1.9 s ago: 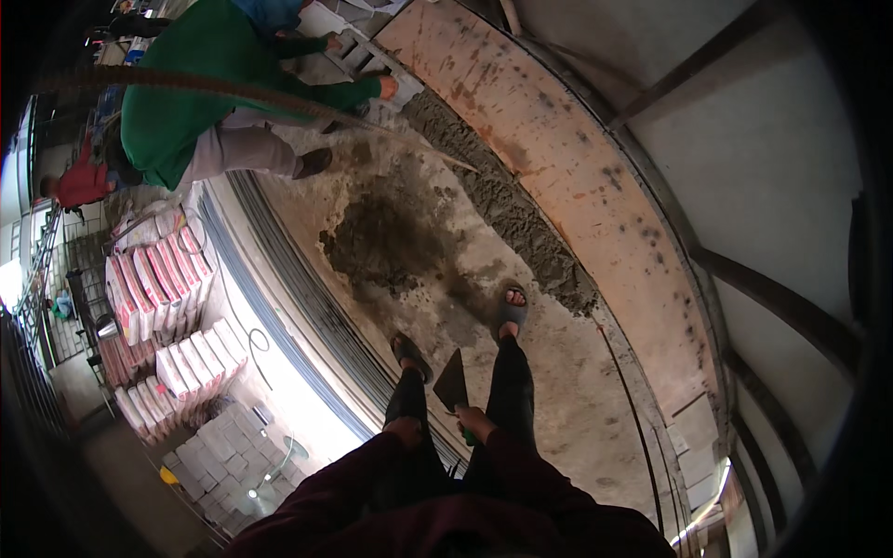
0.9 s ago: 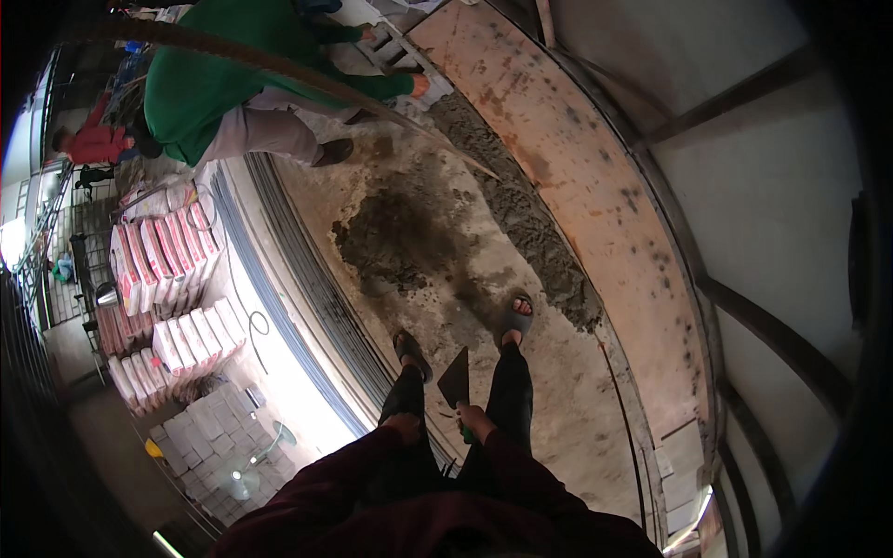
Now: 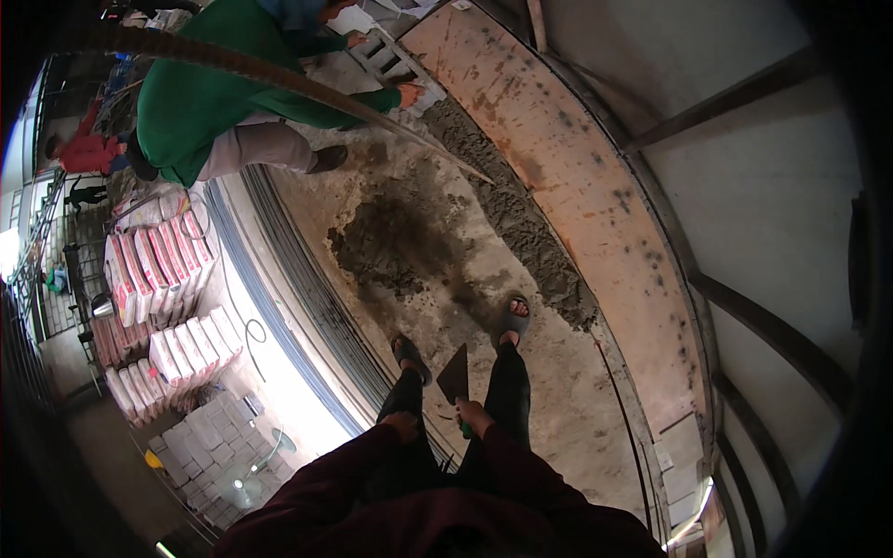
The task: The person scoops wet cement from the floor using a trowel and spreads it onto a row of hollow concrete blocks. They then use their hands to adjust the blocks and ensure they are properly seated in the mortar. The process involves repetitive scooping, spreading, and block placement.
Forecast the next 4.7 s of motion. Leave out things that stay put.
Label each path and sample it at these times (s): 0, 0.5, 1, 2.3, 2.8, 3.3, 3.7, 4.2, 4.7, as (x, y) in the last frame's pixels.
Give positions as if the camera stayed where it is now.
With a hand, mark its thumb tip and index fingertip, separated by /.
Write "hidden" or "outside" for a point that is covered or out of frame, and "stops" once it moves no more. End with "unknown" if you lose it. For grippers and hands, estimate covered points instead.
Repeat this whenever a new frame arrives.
metal trowel with green handle: (455, 381) (455, 379) (458, 377) (442, 314) (418, 286) (383, 258) (394, 262) (385, 271) (456, 305)
left hand: (415, 432)/(412, 427) (415, 431)/(413, 427) (421, 430)/(417, 426) (451, 399)/(452, 397) (451, 386)/(452, 385) (455, 385)/(459, 381) (455, 383)/(455, 381) (456, 383)/(460, 380) (466, 415)/(475, 412)
right hand: (458, 398)/(455, 409) (458, 397)/(456, 408) (462, 393)/(461, 404) (448, 335)/(459, 336) (423, 301)/(438, 306) (392, 274)/(409, 273) (407, 275)/(420, 273) (394, 282)/(410, 272) (462, 332)/(472, 332)

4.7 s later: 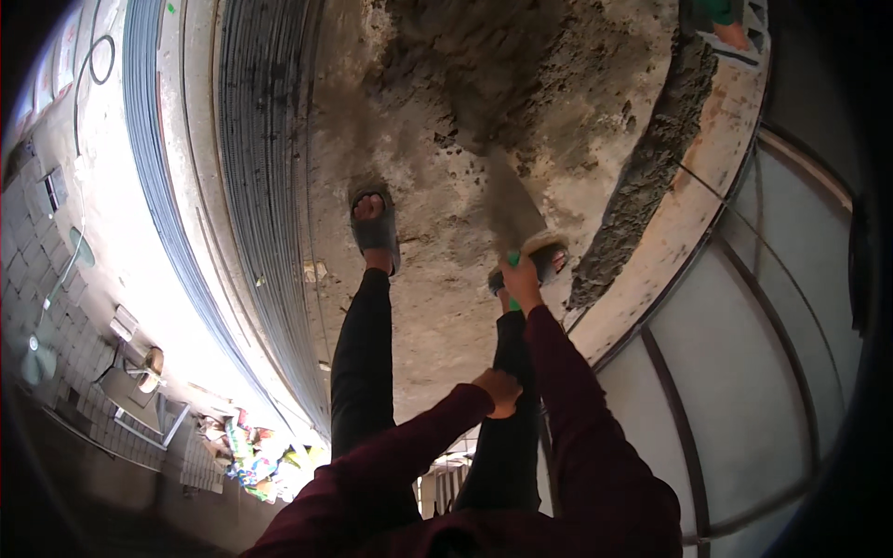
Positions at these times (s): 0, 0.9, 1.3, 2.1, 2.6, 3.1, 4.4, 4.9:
metal trowel with green handle: (511, 212) (521, 121) (524, 73) (501, 98) (560, 129) (491, 215) (515, 115) (541, 144)
left hand: (507, 406)/(506, 397) (518, 419)/(526, 397) (513, 410)/(524, 395) (494, 411)/(493, 401) (504, 406)/(508, 393) (504, 413)/(508, 397) (522, 430)/(530, 402) (511, 448)/(523, 430)
right hand: (502, 256)/(509, 261) (503, 159)/(509, 172) (511, 122)/(494, 152) (487, 139)/(499, 140) (508, 177)/(517, 179) (461, 247)/(461, 252) (503, 146)/(489, 172) (501, 197)/(510, 204)

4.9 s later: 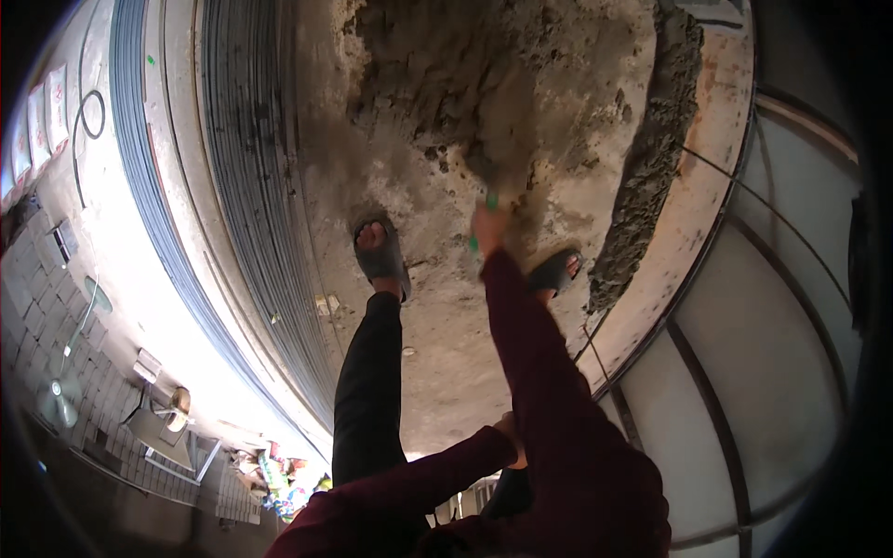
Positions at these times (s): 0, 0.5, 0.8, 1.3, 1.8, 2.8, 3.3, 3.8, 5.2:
metal trowel with green handle: (500, 146) (468, 123) (493, 215) (510, 346) (580, 322) (556, 287) (571, 301) (574, 294) (477, 54)
left hand: (530, 457)/(539, 437) (482, 443)/(486, 438) (444, 425)/(440, 416) (427, 439)/(421, 432) (429, 437)/(422, 430) (449, 438)/(446, 431) (461, 442)/(457, 435) (465, 439)/(460, 432) (528, 429)/(527, 422)
right hand: (471, 208)/(481, 214) (459, 175)/(464, 200) (482, 273)/(485, 283) (501, 383)/(498, 382) (562, 343)/(567, 343) (534, 303)/(534, 302) (560, 316)/(548, 327) (564, 318)/(566, 318) (479, 101)/(494, 106)

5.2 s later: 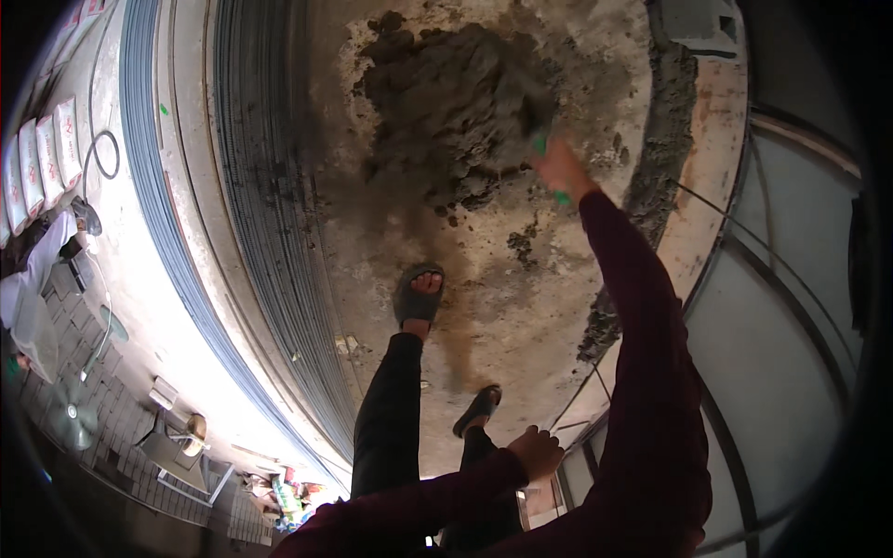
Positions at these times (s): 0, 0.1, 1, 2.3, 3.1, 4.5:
metal trowel with green handle: (530, 109) (522, 131) (512, 188) (542, 215) (537, 192) (598, 385)
left hand: (545, 464)/(545, 458) (554, 465)/(553, 458) (573, 445)/(575, 436) (540, 454)/(539, 449) (517, 457)/(516, 453) (432, 459)/(426, 453)
right hand: (530, 158)/(544, 162) (545, 190)/(556, 189) (503, 233)/(509, 234) (539, 263)/(540, 258) (525, 249)/(531, 248) (581, 403)/(583, 402)

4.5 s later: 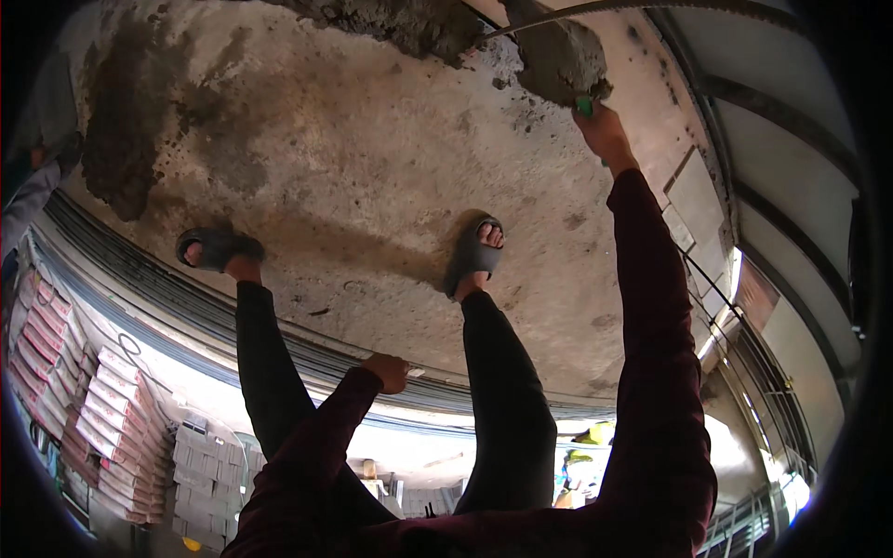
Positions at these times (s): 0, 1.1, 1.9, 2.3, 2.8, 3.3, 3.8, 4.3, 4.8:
metal trowel with green handle: (561, 63) (550, 98) (557, 71) (601, 150) (538, 177) (538, 118) (450, 41) (467, 102) (448, 92)
left hand: (402, 380)/(399, 375) (400, 376)/(396, 371) (398, 378)/(399, 370) (400, 376)/(399, 370) (396, 381)/(400, 373) (398, 378)/(398, 372) (392, 373)/(393, 366) (371, 363)/(377, 349) (355, 342)/(364, 334)
right hand: (575, 113)/(586, 111) (550, 157)/(562, 151) (582, 128)/(591, 106) (629, 206)/(628, 173) (561, 245)/(570, 219) (550, 159)/(564, 173) (470, 75)/(446, 92) (462, 122)/(447, 134) (451, 125)/(445, 158)

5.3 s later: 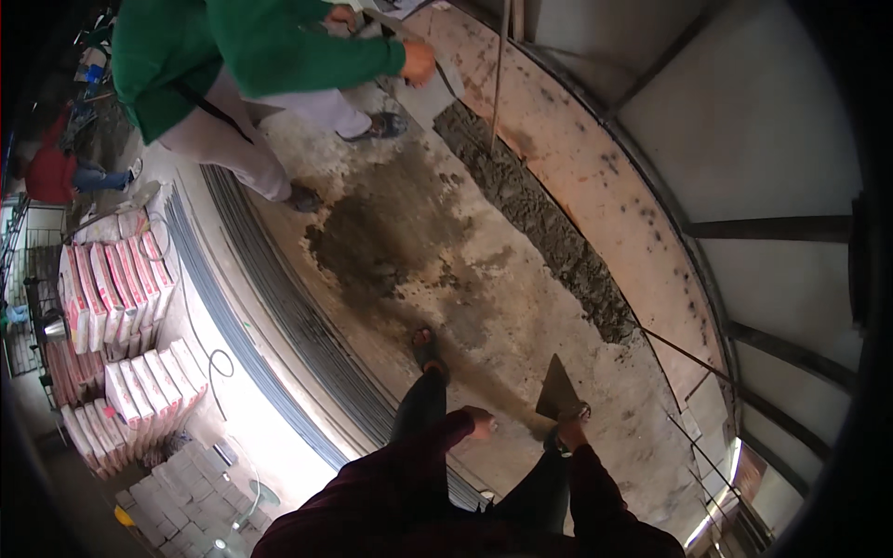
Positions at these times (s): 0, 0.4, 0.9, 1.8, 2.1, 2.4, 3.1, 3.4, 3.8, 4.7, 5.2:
metal trowel with green handle: (558, 395) (470, 364) (523, 287) (525, 280) (526, 283) (527, 284) (527, 283) (527, 282) (526, 284) (533, 170) (570, 238)
left hand: (483, 432)/(486, 426) (402, 408)/(399, 402) (414, 99)/(404, 58) outside outside outside outside outside outside outside outside
right hand: (555, 418)/(562, 420) (482, 393)/(484, 418) (523, 321)/(523, 345) (531, 315)/(538, 333) (532, 318)/(538, 336) (532, 319)/(538, 336) (532, 319)/(539, 335) (532, 318)/(540, 334) (533, 317)/(538, 334) (536, 201)/(544, 216) (566, 262)/(567, 275)

